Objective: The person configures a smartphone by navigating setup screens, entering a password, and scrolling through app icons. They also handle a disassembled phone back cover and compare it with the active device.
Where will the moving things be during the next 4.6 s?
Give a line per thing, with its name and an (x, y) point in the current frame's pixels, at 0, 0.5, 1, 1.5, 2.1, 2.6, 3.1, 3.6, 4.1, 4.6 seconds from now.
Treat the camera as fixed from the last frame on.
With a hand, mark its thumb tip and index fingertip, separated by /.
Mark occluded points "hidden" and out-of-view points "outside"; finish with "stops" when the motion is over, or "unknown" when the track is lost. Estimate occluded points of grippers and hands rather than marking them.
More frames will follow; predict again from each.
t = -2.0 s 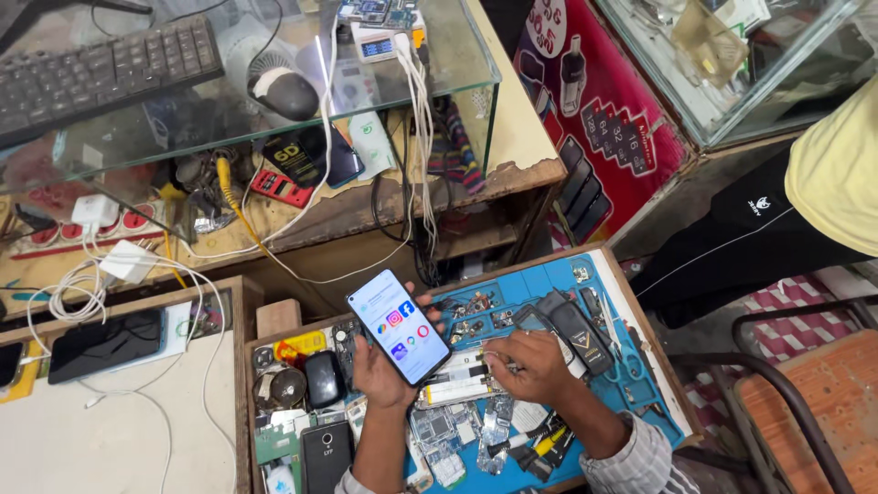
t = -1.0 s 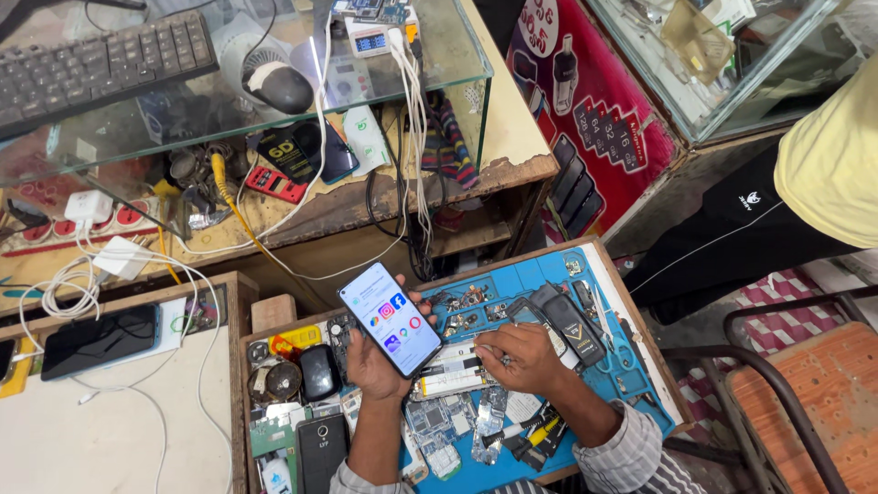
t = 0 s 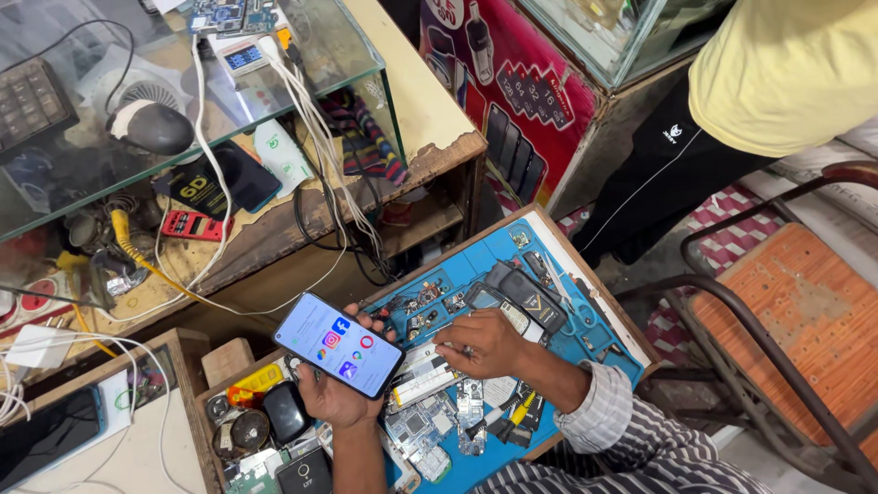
black touchscreen smartphone: (339, 344) (337, 345) (340, 338) (339, 337) (310, 345) (307, 347) (312, 344) (314, 342) (324, 339) (323, 340)
opened phone body with exposed battery: (423, 375) (423, 375) (423, 375) (423, 375) (408, 359) (415, 358) (449, 328) (427, 345) (416, 357) (416, 360)
left hand: (296, 366)/(350, 307) (299, 369)/(347, 305) (299, 359)/(350, 298) (284, 365)/(336, 301) (257, 370)/(303, 318) (254, 371)/(297, 324) (265, 358)/(302, 322) (275, 348)/(307, 315) (299, 332)/(317, 308) (294, 337)/(317, 311)
right hand: (440, 349)/(440, 345) (439, 352)/(438, 346) (432, 343)/(429, 334) (431, 356)/(426, 333) (439, 384)/(407, 343) (449, 377)/(414, 334) (470, 358)/(430, 306) (456, 368)/(415, 320) (449, 380)/(410, 334) (447, 386)/(410, 341)

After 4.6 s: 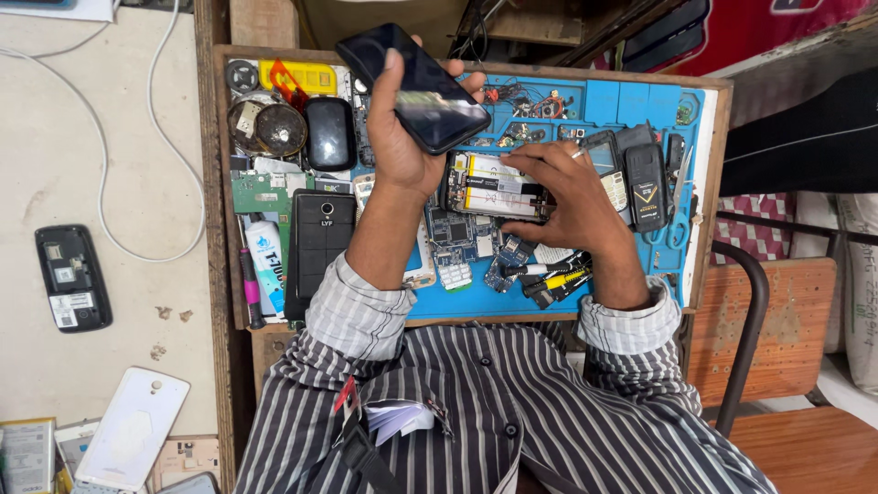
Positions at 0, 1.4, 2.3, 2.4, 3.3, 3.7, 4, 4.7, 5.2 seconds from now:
black touchscreen smartphone: (413, 88) (447, 141) (402, 101) (399, 103) (416, 100) (414, 88) (419, 85) (424, 97) (433, 98)
left hand: (384, 57)/(423, 41) (528, 170)/(459, 76) (336, 124)/(406, 54) (334, 125)/(405, 54) (395, 145)/(417, 29) (347, 116)/(427, 13) (347, 101)/(437, 24) (349, 78)/(462, 62) (367, 81)/(473, 75)
right hand: (508, 233)/(507, 162) (496, 231)/(500, 166) (494, 239)/(493, 171) (496, 241)/(494, 172) (492, 241)/(493, 171) (489, 242)/(491, 170) (488, 238)/(492, 168) (494, 221)/(508, 170) (509, 195)/(531, 159)

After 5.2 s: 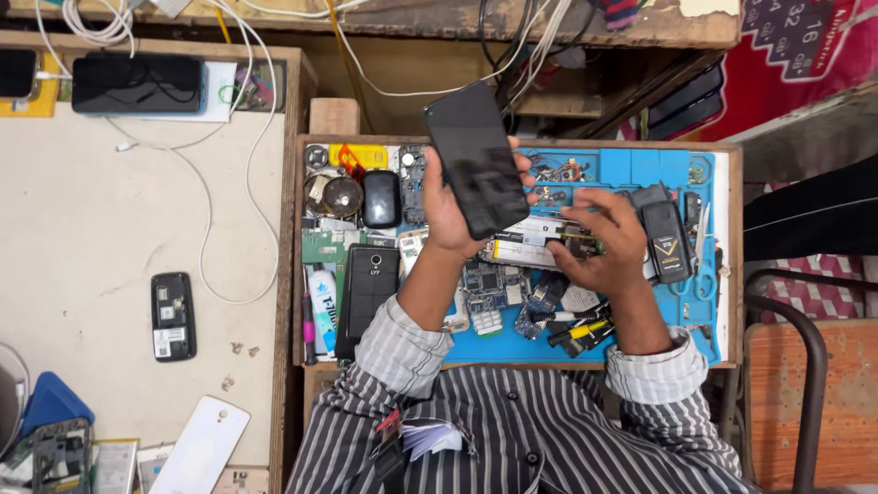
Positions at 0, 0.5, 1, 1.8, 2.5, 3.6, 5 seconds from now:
black touchscreen smartphone: (476, 159) (487, 172) (480, 166) (502, 184) (501, 175) (491, 168) (489, 167)
left hand: (422, 148)/(510, 141) (438, 156)/(527, 158) (425, 157)/(514, 161) (451, 157)/(541, 174) (459, 154)/(535, 157) (449, 158)/(526, 154) (448, 157)/(524, 151)
right hand: (546, 241)/(565, 208) (518, 242)/(549, 187) (519, 250)/(548, 195) (518, 293)/(518, 225) (545, 237)/(548, 216) (560, 238)/(543, 235) (554, 237)/(545, 230)

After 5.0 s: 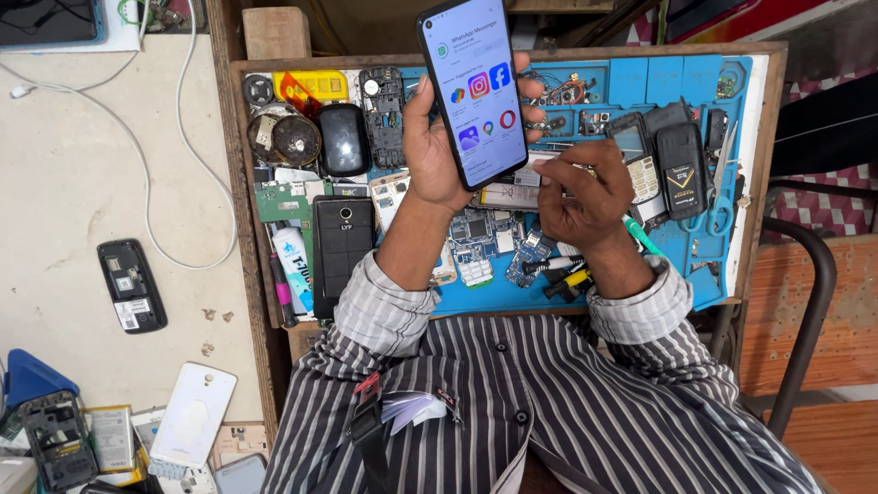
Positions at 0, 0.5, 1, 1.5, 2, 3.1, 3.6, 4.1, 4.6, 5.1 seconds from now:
black touchscreen smartphone: (473, 91) (474, 90) (493, 95) (496, 91) (497, 91) (497, 108) (505, 137) (505, 143) (503, 129) (501, 116)
left hand: (419, 80)/(518, 65) (421, 79)/(517, 64) (443, 81)/(524, 69) (449, 82)/(527, 72) (451, 85)/(529, 72) (440, 83)/(521, 62) (445, 91)/(524, 99) (437, 100)/(522, 111) (443, 86)/(530, 89) (440, 79)/(529, 75)
right hand: (553, 172)/(543, 167) (551, 169)/(541, 164) (566, 174)/(557, 159) (560, 173)/(550, 161) (555, 166)/(552, 157) (579, 146)/(604, 120) (575, 155)/(607, 129) (550, 158)/(599, 112) (552, 158)/(579, 121) (563, 158)/(578, 132)

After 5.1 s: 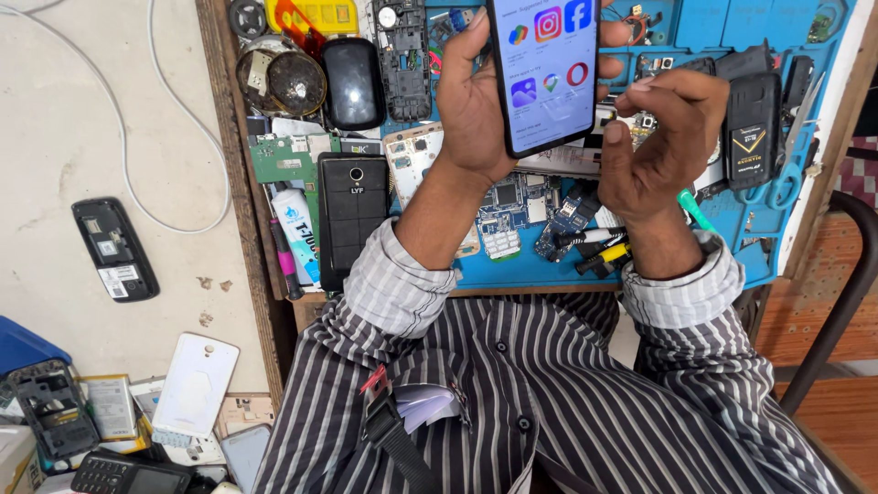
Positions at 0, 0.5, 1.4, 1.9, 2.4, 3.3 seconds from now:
black touchscreen smartphone: (546, 66) (546, 63) (576, 72) (597, 119) (589, 111) (568, 93)
left hand: (473, 16)/(588, 12) (475, 19)/(592, 5) (450, 26)/(634, 41) (468, 60)/(660, 95) (461, 57)/(649, 91) (433, 56)/(619, 63)
right hand: (615, 121)/(638, 89) (613, 136)/(625, 91) (672, 123)/outside (775, 117)/outside (750, 134)/(605, 13) (717, 172)/(602, 27)

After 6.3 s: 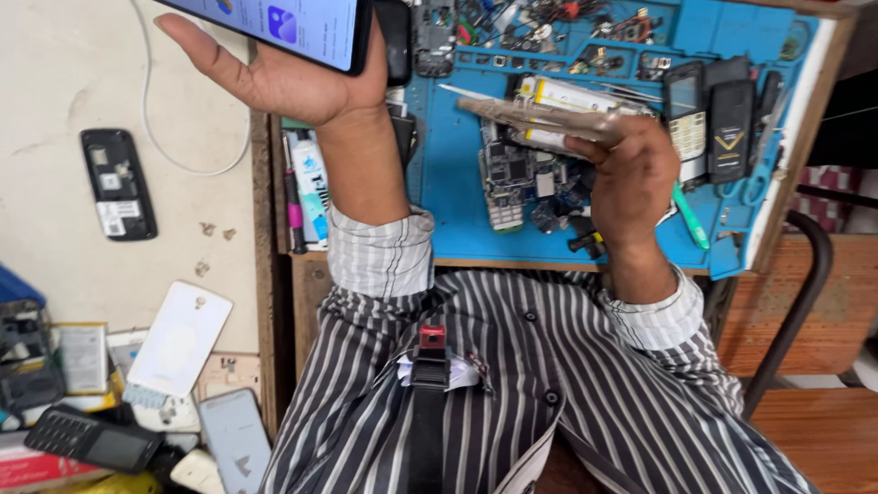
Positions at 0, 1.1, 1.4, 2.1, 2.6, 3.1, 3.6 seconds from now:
black touchscreen smartphone: (274, 21) outside (577, 31) (611, 123) (603, 100) (597, 74) (589, 82)
gold phone back frame: (538, 121) (665, 67) (714, 29) (681, 178) (671, 162) (706, 151) (702, 140)
left hand: (177, 37)/outside outside (516, 45)/outside (552, 67)/(637, 119) (515, 26)/(646, 80) (537, 17)/(650, 37) (590, 93)/(609, 86)
right hand: (626, 139)/(594, 119) (703, 124)/(713, 70) (715, 119)/(725, 63) (655, 162)/(691, 67) (668, 123)/(695, 77) (717, 117)/(747, 68) (687, 127)/(750, 61)

